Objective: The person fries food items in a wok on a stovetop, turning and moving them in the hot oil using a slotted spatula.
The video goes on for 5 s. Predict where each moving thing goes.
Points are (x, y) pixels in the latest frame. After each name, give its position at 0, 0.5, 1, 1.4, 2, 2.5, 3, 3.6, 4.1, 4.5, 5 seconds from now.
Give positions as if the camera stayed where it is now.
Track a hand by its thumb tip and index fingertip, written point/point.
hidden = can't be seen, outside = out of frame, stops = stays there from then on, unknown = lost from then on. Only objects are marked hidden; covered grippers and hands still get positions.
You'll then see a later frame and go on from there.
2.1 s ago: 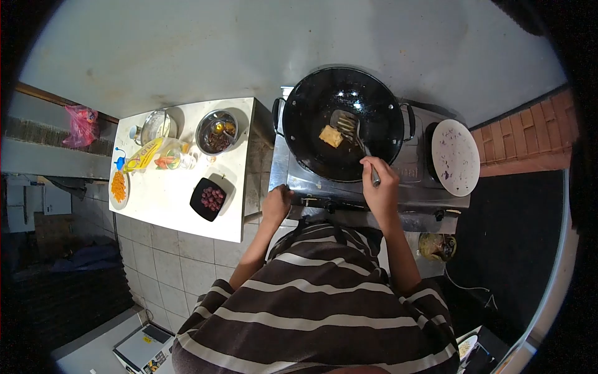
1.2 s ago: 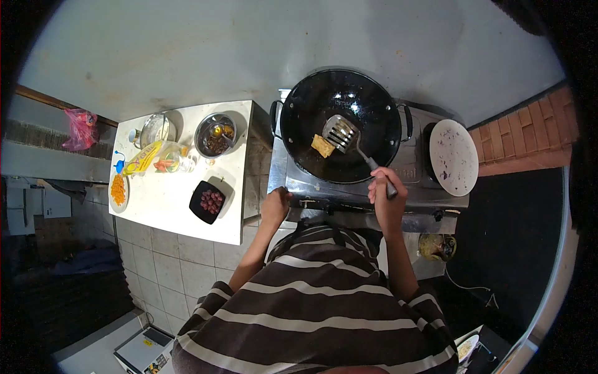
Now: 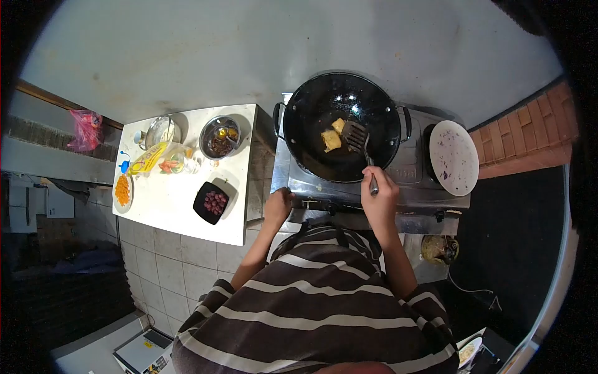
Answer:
slotted metal spatula: (363, 152) (356, 148) (352, 146) (351, 144) (353, 141) (351, 149) (375, 138) (373, 130) (371, 121) (360, 122) (365, 132)
golden fried food piece: (331, 140) (331, 140) (331, 140) (331, 140) (317, 140) (317, 146) (330, 137) stops
golden fried food piece: (340, 126) (340, 125) (344, 130) (339, 127) (338, 128) (336, 126) (340, 125) (340, 125) (332, 121) (319, 127) (322, 127)
right hand: (369, 172)/(369, 170) (362, 163)/(363, 163) (356, 161)/(356, 160) (358, 157)/(358, 157) (370, 153)/(365, 154) (371, 161)/(365, 163) (389, 150)/(386, 153) (383, 121)/(386, 129) (389, 113)/(385, 120) (382, 114)/(377, 122) (380, 127)/(379, 133)

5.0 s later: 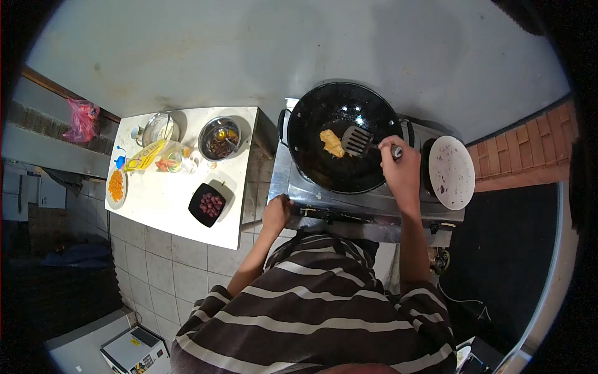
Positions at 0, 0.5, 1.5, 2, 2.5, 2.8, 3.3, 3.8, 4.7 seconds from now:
slotted metal spatula: (372, 146) (360, 150) (369, 147) (359, 135) (351, 140) (365, 143) (382, 131) (376, 131) (372, 126)
golden fried food piece: (335, 149) (327, 149) (331, 152) (334, 150) (333, 146) (355, 153) (347, 148) stops
right hand: (386, 142)/(384, 148) (378, 147)/(375, 154) (383, 133)/(384, 147) (369, 113)/(373, 126) (361, 124)/(361, 135) (369, 127)/(377, 141) (392, 120)/(395, 125) (389, 121)/(391, 123) (387, 129)/(387, 130)

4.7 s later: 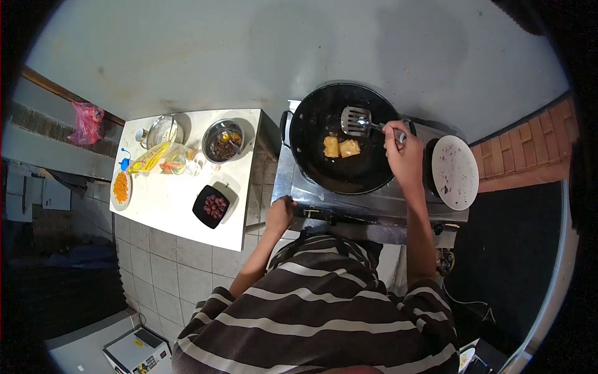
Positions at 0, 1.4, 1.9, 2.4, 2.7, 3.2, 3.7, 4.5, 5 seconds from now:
slotted metal spatula: (373, 126) (379, 135) (359, 133) (360, 154) (377, 142) (364, 158) (368, 146) (377, 143) (373, 155)
golden fried food piece: (349, 148) (346, 134) (347, 136) (349, 151) (352, 149) (349, 143) (359, 137) (373, 136) (361, 141)
right hand: (388, 128)/(388, 130) (387, 129)/(392, 134) (373, 163)/(360, 152) (379, 184)/(366, 178) (386, 168)/(384, 160) (371, 158)/(380, 156) (370, 154)/(376, 148) (380, 158)/(383, 150) (380, 164)/(384, 159)

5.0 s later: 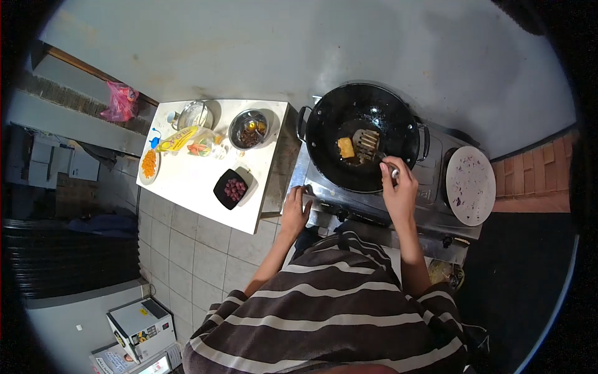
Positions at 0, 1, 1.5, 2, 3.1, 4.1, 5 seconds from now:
slotted metal spatula: (377, 155) (371, 158) (369, 157) (361, 153) (388, 151) (368, 136) (362, 131)
golden fried food piece: (368, 141) (364, 142) (363, 141) (358, 141) (370, 139) (365, 132) (359, 132)
golden fried food piece: (346, 148) (346, 148) (346, 148) (327, 140) (350, 137) (350, 137) (343, 131)
right hand: (383, 165)/(388, 161) (379, 164)/(383, 164) (377, 160)/(379, 160) (374, 162)/(375, 161) (396, 136)/(404, 147) (375, 121)/(382, 132) (368, 117)/(374, 124)

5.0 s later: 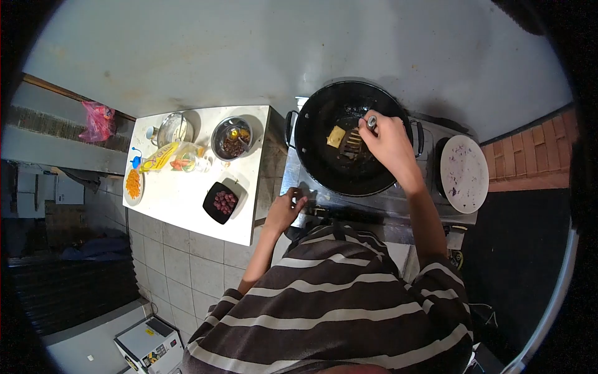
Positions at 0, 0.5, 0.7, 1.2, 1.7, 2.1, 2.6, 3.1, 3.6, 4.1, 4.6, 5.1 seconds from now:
slotted metal spatula: (358, 137) (358, 141) (355, 134) (357, 140) (359, 136) (361, 138) (359, 133) (359, 135) (355, 149) (353, 136) (357, 136) (363, 147)
golden fried food piece: (336, 137) (341, 138) (331, 133) (340, 141) (332, 135) (337, 138) (334, 140) (333, 142) (337, 142) (332, 133) (332, 142) (332, 149)
right hand: (364, 122)/(370, 127) (359, 121)/(364, 123) (361, 119)/(367, 123) (358, 121)/(364, 120) (366, 116)/(373, 121) (365, 122)/(370, 121) (361, 115)/(367, 118) (366, 122)/(371, 127) (357, 134)/(363, 134) (359, 132)/(364, 133) (365, 138)/(367, 136) (378, 159)/(379, 156)

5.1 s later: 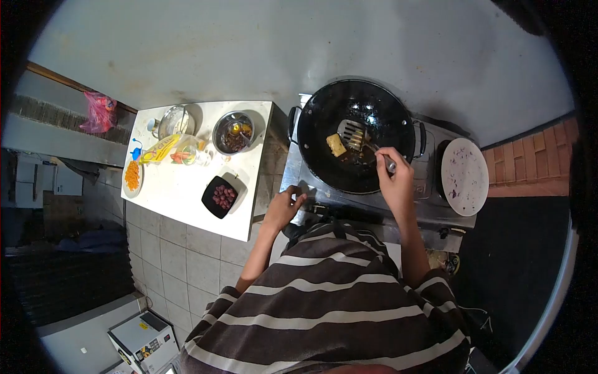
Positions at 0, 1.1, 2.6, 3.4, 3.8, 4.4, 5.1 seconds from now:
slotted metal spatula: (366, 144) (369, 158) (386, 152) (376, 155) (376, 159) (397, 154) (383, 149)
golden fried food piece: (335, 145) (330, 159) (345, 151) (345, 151) (342, 158) (349, 151) (349, 151)
right hand: (380, 156)/(382, 154) (394, 171)/(388, 171) (401, 174)/(400, 172) (390, 169)/(389, 169) (396, 177)/(393, 177) (406, 160)/(408, 160) (394, 140)/(400, 147)

